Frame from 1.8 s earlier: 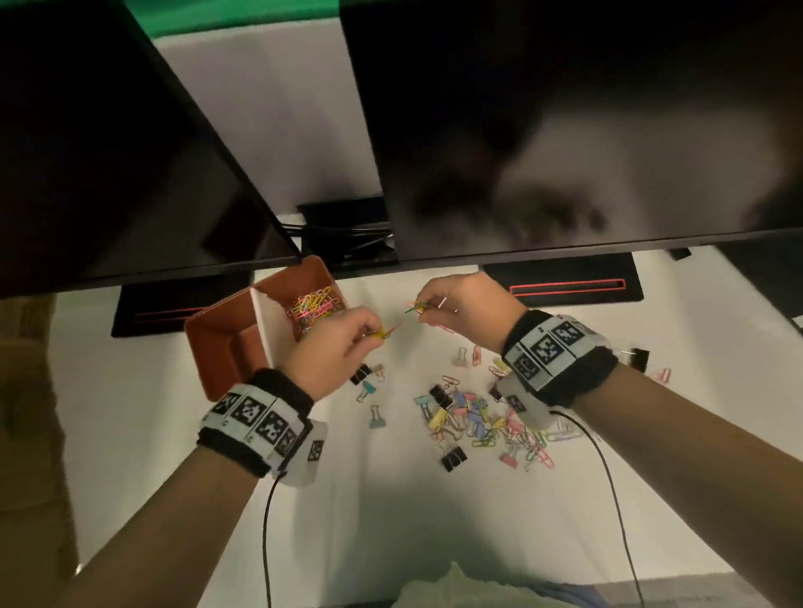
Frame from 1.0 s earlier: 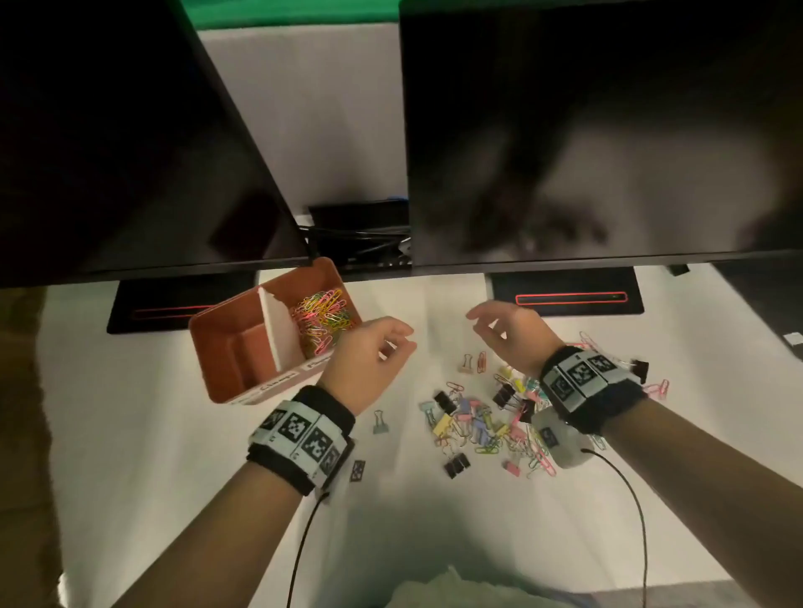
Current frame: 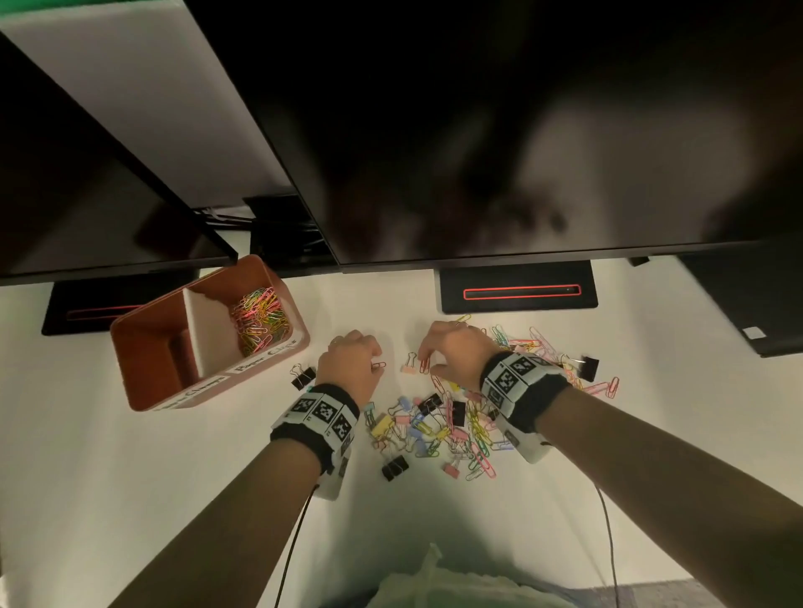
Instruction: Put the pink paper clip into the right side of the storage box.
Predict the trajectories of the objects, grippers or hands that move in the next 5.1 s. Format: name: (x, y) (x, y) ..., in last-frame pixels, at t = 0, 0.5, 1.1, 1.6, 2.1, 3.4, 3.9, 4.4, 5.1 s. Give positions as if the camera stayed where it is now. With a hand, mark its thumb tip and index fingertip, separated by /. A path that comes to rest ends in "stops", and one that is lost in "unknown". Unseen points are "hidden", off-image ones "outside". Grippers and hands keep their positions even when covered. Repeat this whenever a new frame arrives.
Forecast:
pink paper clip: (424, 364) (425, 378) (425, 378) (419, 385) (428, 377) (430, 379) (434, 371) (410, 372) (409, 377)
left hand: (380, 360)/(378, 350) (384, 361)/(387, 359) (375, 414)/(383, 405) (377, 425)/(378, 403) (361, 418)/(359, 404) (354, 412)/(361, 386) (362, 413)/(367, 402) (367, 409)/(365, 398) (333, 387)/(332, 370)
right hand: (432, 366)/(420, 359) (432, 371)/(427, 369) (434, 370)/(433, 371) (423, 382)/(434, 375) (436, 371)/(436, 374) (440, 375)/(437, 377) (445, 372)/(440, 370) (417, 375)/(408, 368) (414, 377)/(407, 373)

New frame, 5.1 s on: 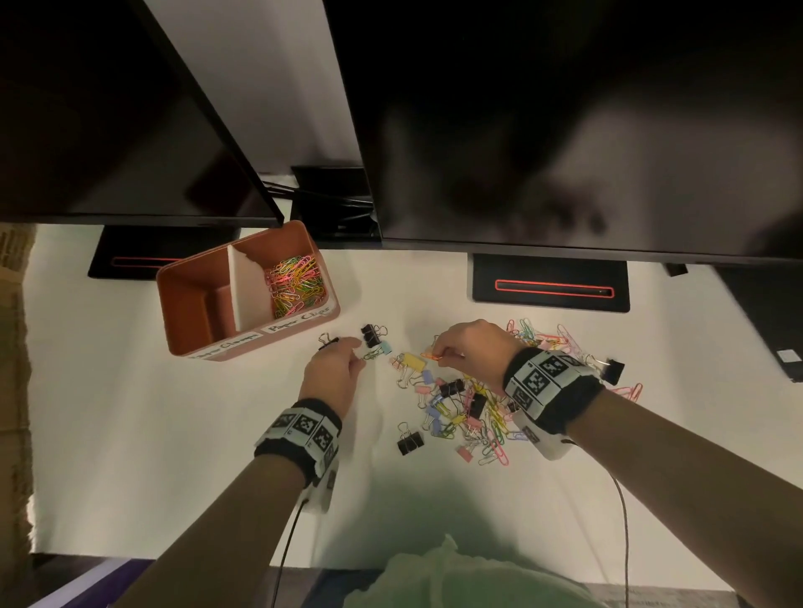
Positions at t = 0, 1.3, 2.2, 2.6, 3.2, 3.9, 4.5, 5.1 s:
pink paper clip: (434, 357) hidden hidden (466, 409) (403, 349) hidden hidden hidden
green paper clips: hidden hidden hidden hidden (483, 444) (489, 439) (494, 435) (490, 421)
left hand: (358, 359)/(359, 342) (416, 388)/(421, 372) (431, 395)/(431, 388) (424, 382)/(425, 380) (321, 316)/(318, 311) (301, 302)/(312, 297) (437, 430)/(435, 415) (446, 427)/(443, 409)
right hand: (441, 357)/(433, 353) (488, 395)/(476, 371) (480, 405)/(476, 406) (480, 401)/(473, 402) (415, 344)/(408, 344) (328, 301)/(322, 293) (491, 451)/(482, 408) (492, 421)/(478, 400)

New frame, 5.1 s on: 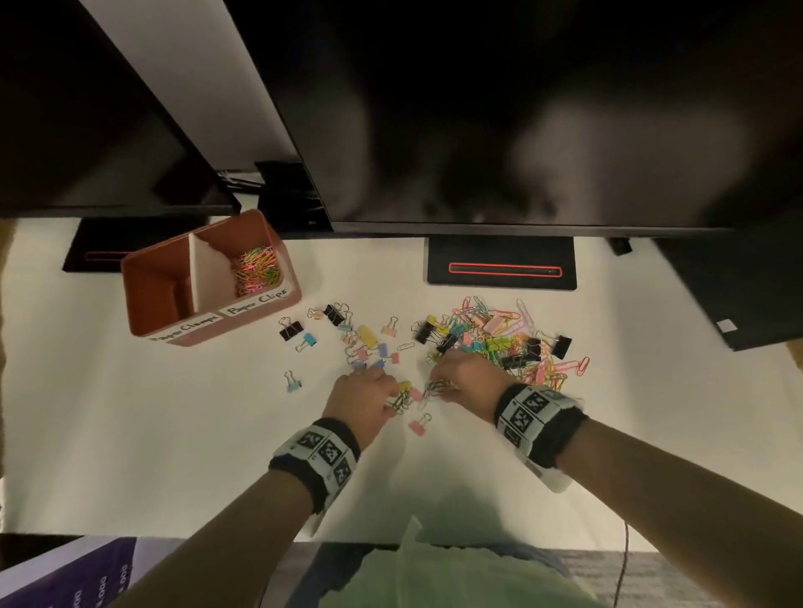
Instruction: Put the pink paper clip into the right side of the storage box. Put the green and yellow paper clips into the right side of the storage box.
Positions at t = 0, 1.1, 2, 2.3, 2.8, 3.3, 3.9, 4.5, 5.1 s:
green paper clips: (433, 390) (434, 383) (432, 387) (437, 395) (438, 391) (457, 372) (467, 370) (294, 269) hidden
yellow paper clip: hidden hidden hidden hidden hidden hidden (440, 364) (255, 250) hidden
left hand: (399, 402)/(398, 386) (396, 373)/(406, 358) (381, 387)/(382, 388) (383, 386)/(381, 386) (387, 387)/(387, 384) (423, 365)/(434, 348) (440, 356)/(439, 349) (257, 254)/(251, 250) (281, 297)/(290, 279)
right hand: (443, 395)/(431, 377) (436, 388)/(432, 361) (443, 384)/(440, 386) (446, 390)/(444, 390) (447, 385)/(443, 386) (466, 371)/(467, 373) (473, 371)/(472, 375) (313, 270)/(313, 266) (312, 278)/(304, 270)

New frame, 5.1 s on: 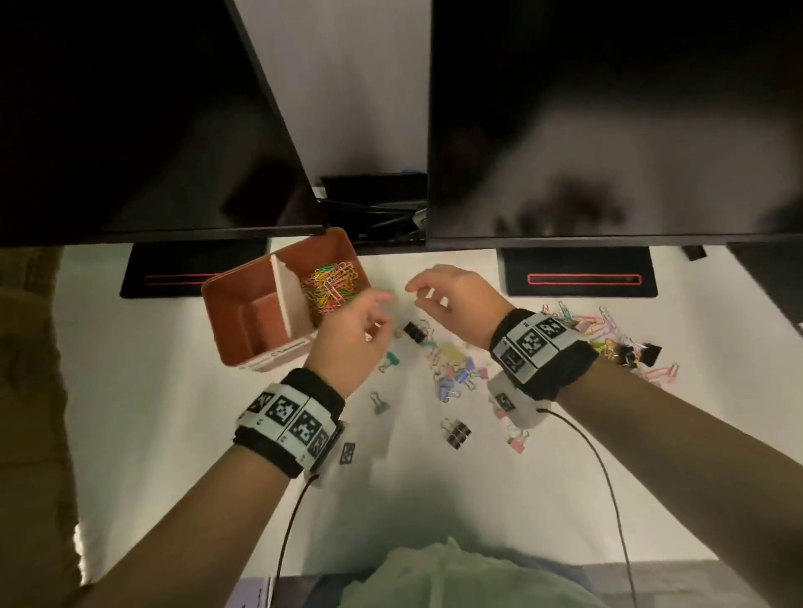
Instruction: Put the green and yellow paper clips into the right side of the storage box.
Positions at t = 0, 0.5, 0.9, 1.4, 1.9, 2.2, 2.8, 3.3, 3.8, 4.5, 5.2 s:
black binder clip: (457, 434) (457, 434) (457, 434) (446, 388) stops
left hand: (392, 320)/(399, 301) (454, 404)/(455, 384) (440, 382)/(436, 365) (469, 391)/(470, 371) (515, 382)/(517, 380) (515, 378)/(515, 381) (529, 417)/(525, 418) (540, 398)/(538, 400) (547, 366)/(543, 361) (596, 392)/(582, 371) (562, 386)/(556, 376)
right hand: (418, 299)/(407, 290) (505, 371)/(490, 363) (507, 371)/(499, 373) (525, 368)/(515, 366) (590, 405)/(574, 398) (638, 415)/(618, 391) (600, 412)/(585, 399) (606, 408)/(604, 403) (628, 394)/(628, 386) (614, 394)/(601, 381) (631, 377)/(618, 365)

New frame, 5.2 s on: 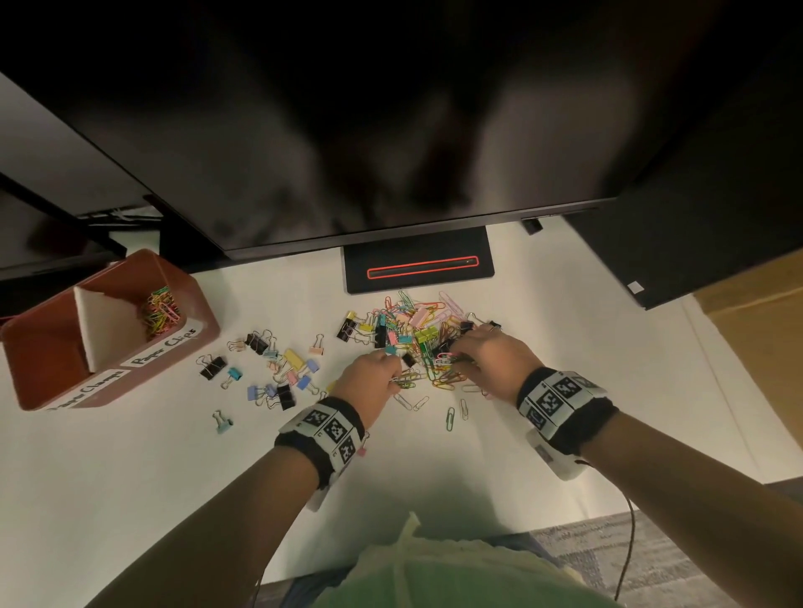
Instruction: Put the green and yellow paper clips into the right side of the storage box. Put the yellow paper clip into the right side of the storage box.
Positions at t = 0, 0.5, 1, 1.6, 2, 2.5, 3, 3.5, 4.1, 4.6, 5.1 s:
yellow paper clip: (401, 377) (376, 371) (307, 344) (95, 308) hidden hidden hidden hidden hidden hidden hidden
left hand: (398, 379)/(397, 369) (379, 376)/(374, 371) (317, 352)/(309, 350) (49, 285)/(104, 295) (192, 344)/(201, 341) (372, 384)/(371, 365) (358, 361)/(354, 349) (404, 394)/(392, 356) (414, 408)/(415, 377) (410, 389)/(413, 380) (389, 389)/(392, 387)
right hand: (454, 362)/(450, 350) (437, 361)/(433, 346) (395, 356)/(394, 339) (95, 299)/(109, 273) (305, 350)/(301, 341) (443, 417)/(436, 399) (449, 399)/(446, 383) (441, 400)/(435, 381) (473, 399)/(466, 367) (442, 391)/(439, 382) (437, 385)/(443, 385)

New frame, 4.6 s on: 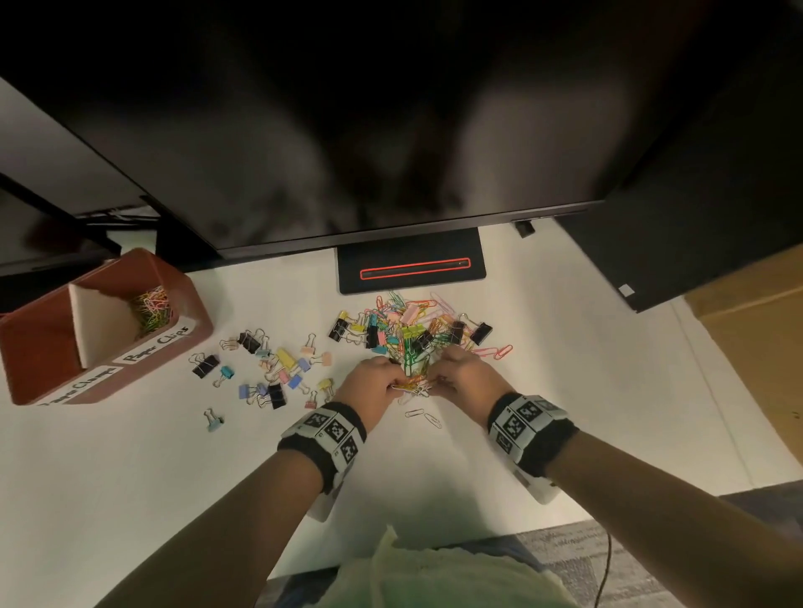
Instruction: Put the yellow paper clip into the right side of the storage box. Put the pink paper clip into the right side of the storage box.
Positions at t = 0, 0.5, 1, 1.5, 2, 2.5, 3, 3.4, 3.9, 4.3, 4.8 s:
pale pink paper clip: hidden (427, 384) (281, 332) (109, 291) hidden hidden hidden hidden hidden hidden hidden
small bunch of colored paper clips: (404, 385) (386, 384) (194, 331) (93, 293) hidden hidden hidden hidden hidden hidden hidden
pink paper clip: hidden hidden hidden hidden (353, 372) (376, 376) (383, 383) (391, 395) (394, 394) (388, 391) (386, 384)
left hand: (401, 389)/(404, 380) (379, 389)/(382, 386) (205, 336)/(204, 333) (88, 300)/(95, 286) (328, 395)/(334, 382) (380, 386)/(382, 351) (381, 383)/(376, 380) (387, 395)/(390, 382) (390, 394)/(390, 388) (384, 388)/(383, 383) (384, 382)/(383, 375)
right hand: (432, 392)/(430, 382) (427, 386)/(433, 385) (277, 337)/(284, 331) (108, 300)/(115, 277) (412, 411)/(412, 389) (406, 388)/(410, 363) (422, 384)/(420, 371) (424, 379)/(427, 376) (427, 391)/(427, 381) (413, 385)/(415, 383) (429, 383)/(432, 381)

